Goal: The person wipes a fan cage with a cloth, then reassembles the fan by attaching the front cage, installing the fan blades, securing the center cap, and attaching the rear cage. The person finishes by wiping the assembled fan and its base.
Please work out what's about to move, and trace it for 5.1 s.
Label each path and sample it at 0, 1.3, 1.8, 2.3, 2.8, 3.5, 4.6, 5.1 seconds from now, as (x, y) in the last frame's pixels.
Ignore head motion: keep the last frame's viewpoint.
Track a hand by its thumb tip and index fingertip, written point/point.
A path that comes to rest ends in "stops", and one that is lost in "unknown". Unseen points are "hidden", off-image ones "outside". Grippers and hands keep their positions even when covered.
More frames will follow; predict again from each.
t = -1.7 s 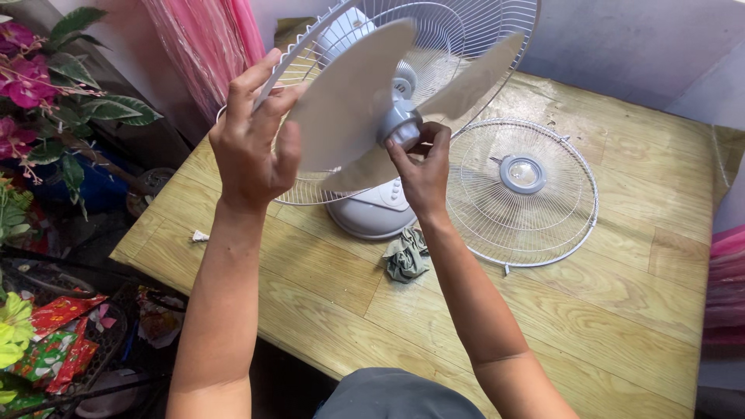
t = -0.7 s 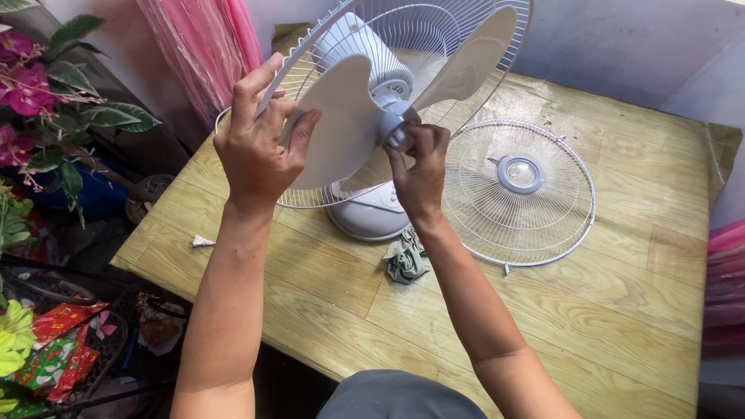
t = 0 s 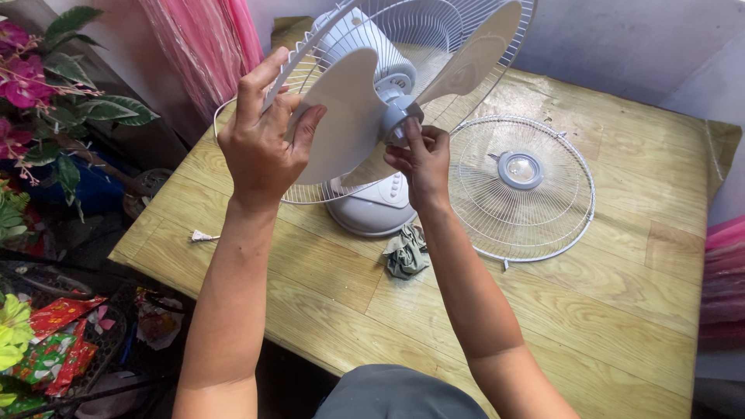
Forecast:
round wire front cage: (519, 185) (482, 197) (572, 202) (475, 194) (437, 132) (426, 123) (440, 135) (446, 106)
left hand: (324, 104)/(305, 102) (420, 165)/(398, 161) (538, 176)/(519, 132) (426, 157)/(417, 126) (312, 117)/(295, 94) outside (224, 67)/(254, 87) (182, 143)/(227, 128)
right hand: (410, 125)/(422, 126) (558, 232)/(564, 244) (630, 274)/(611, 274) (627, 79)/(610, 112) outside (546, 19)/(524, 33) (685, 9)/outside (571, 136)/(546, 161)

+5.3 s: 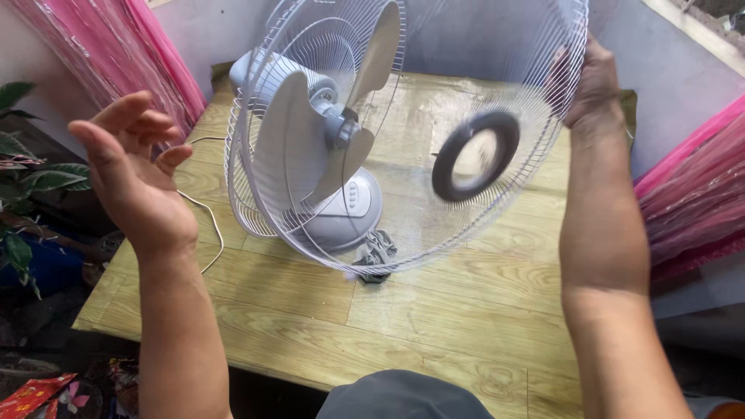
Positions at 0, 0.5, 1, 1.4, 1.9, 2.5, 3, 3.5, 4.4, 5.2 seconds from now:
white table fan: (322, 116) (322, 116) (333, 113) (350, 104) (345, 112) (335, 112) (331, 105) (306, 122) (275, 120) (283, 119)
round wire front cage: (431, 128) (386, 138) (359, 123) (365, 121) (356, 132) (343, 136) (357, 118) (346, 130) (333, 134) (343, 134)
left hand: (92, 141)/(159, 112) (273, 155)/(259, 104) (259, 147)/(248, 110) (256, 128)/(249, 98) (218, 179)/(221, 161) (188, 179)/(227, 153) (208, 191)/(221, 146) (231, 187)/(241, 174) (227, 208)/(227, 177) (234, 200)/(218, 164)
right hand: (573, 24)/(554, 33) outside unknown

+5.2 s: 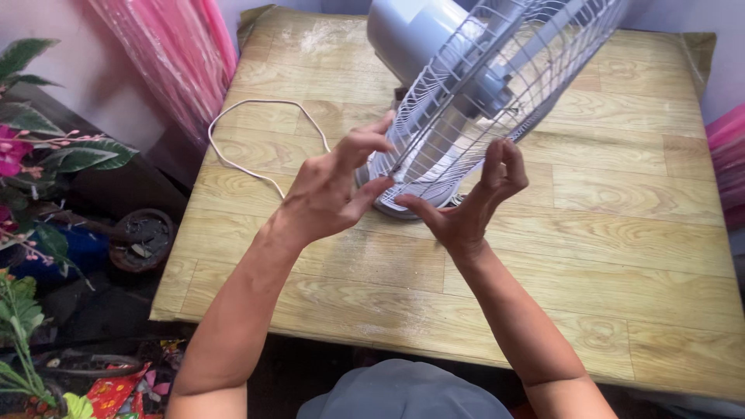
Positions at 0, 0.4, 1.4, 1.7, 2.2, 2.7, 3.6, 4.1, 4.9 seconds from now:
white table fan: (468, 81) (469, 69) (381, 99) (378, 107) (445, 69) (528, 21) (527, 33) (495, 56) (446, 71)
round wire front cage: (503, 99) (480, 95) (382, 141) (379, 139) (443, 105) (515, 60) (518, 66) (492, 86) (462, 100)
left hand: (396, 181)/(388, 140) (434, 189)/(391, 172) (387, 208)/(336, 203) (368, 210)/(314, 199) (463, 79)/(428, 2) (543, 16)/outside (515, 25)/outside (495, 37)/outside (358, 180)/(374, 174)
right hand: (399, 201)/(495, 146) (523, 143)/(539, 115) (433, 170)/(432, 164) (454, 165)/(449, 163) outside (575, 15)/outside (587, 5)/(570, 7) outside (564, 84)/(510, 77)

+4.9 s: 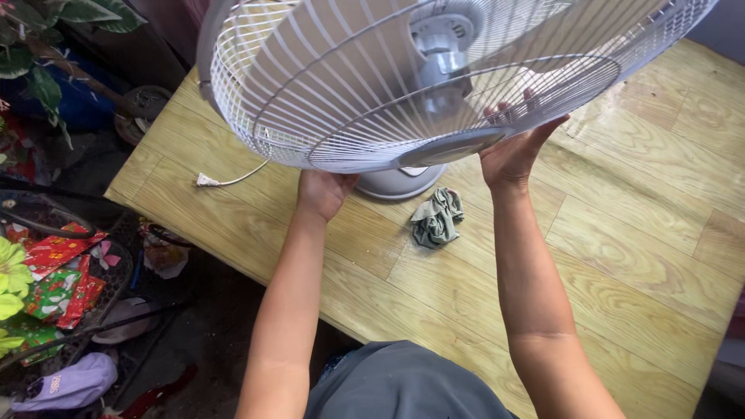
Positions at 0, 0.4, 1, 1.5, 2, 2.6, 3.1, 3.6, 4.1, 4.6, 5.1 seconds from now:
white table fan: (436, 58) (459, 66) (406, 84) (391, 88) (410, 83) (475, 73) (478, 94) (502, 70) (531, 77) (410, 51) (498, 52)
round wire front cage: (448, 99) (470, 103) (435, 102) (426, 101) (439, 102) (474, 106) (481, 113) (493, 113) (523, 103) (402, 94) (490, 96)
left hand: (319, 146)/(341, 144) (329, 145)/(345, 144) (339, 166)/(365, 159) (340, 158)/(365, 145) (352, 149)/(371, 144) (271, 32)/outside (626, 40)/outside (613, 57)/outside (611, 53)/outside (647, 41)/outside (649, 46)/outside
right hand: (567, 122)/(525, 90) (584, 129)/(562, 93) (328, 171)/(334, 80) (313, 167)/(330, 82) (313, 176)/(339, 100) (523, 166)/(539, 151) (442, 143)/(431, 137) (443, 141)/(440, 128) (477, 130)/(459, 113) (487, 112)/(473, 93) (644, 62)/(649, 27)

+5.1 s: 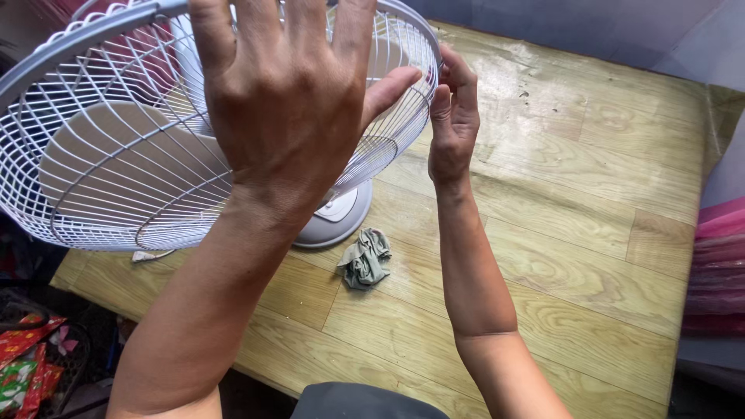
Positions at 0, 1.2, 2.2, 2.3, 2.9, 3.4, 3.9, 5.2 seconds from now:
white table fan: (209, 122) (250, 139) (262, 188) (262, 188) (248, 203) (254, 166) (272, 156) (238, 175)
round wire front cage: (221, 163) (268, 172) (282, 211) (282, 211) (273, 212) (290, 188) (298, 179) (274, 190)
gray-green cloth: (364, 260) (364, 260) (384, 203) (362, 147) (261, 127) (375, 200) (345, 219) (386, 74)
left hand: (387, 87)/outside (3, 179)/(101, 147) (139, 142)/(112, 97) (186, 101)/(159, 75) (217, 138)/(195, 46) (172, 92)/(202, 37) (169, 90)/(201, 83) (159, 123)/(192, 74)
right hand: (445, 88)/(445, 55) outside/(381, 18) (391, 218)/(417, 202) (363, 196)/(386, 169) (289, 135)/(287, 85) (388, 194)/(417, 160) (327, 225)/(373, 196) outside

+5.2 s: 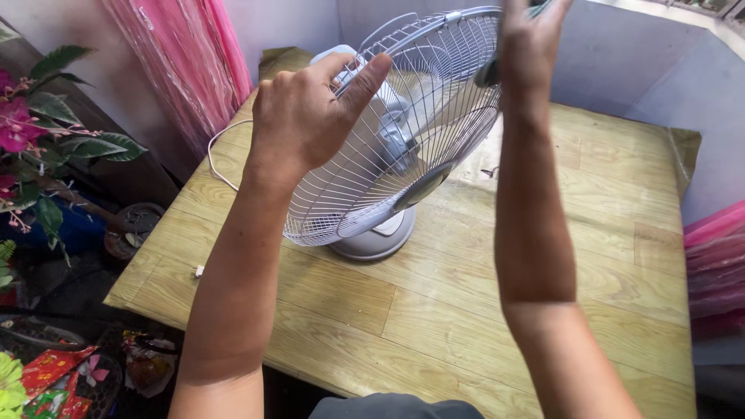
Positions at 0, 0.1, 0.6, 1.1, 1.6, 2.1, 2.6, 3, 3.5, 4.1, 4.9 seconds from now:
white table fan: (387, 130) (385, 127) (359, 125) (356, 126) (346, 128) (347, 127) (346, 123) (364, 118) (358, 129) (388, 140) (455, 132)
round wire front cage: (407, 145) (405, 145) (376, 142) (385, 150) (373, 147) (368, 145) (365, 135) (383, 139) (378, 153) (430, 147) (535, 112)
gray-green cloth: (495, 64) (510, 17) (387, 151) (317, 223) (329, 201) (399, 167) (377, 171) (369, 224) (373, 250) (441, 204) (642, 110)
left hand: (385, 70)/(355, 63) (378, 68)/(351, 66) (230, 143)/(252, 108) (237, 177)/(259, 141) (234, 189)/(261, 155) (246, 189)/(267, 151) (246, 188)/(267, 148) (307, 227)/(267, 171) (322, 246)/(290, 214) (407, 253)/(364, 216) (542, 260)/(476, 200)
right hand: outside (490, 3)/(504, 2) (366, 167)/(385, 129) (300, 244)/(291, 228) (289, 224)/(313, 195) (351, 194)/(396, 181) (332, 211)/(370, 189) (371, 219)/(387, 198) (382, 249)/(375, 224) (454, 179)/(440, 171) (663, 120)/(648, 97)

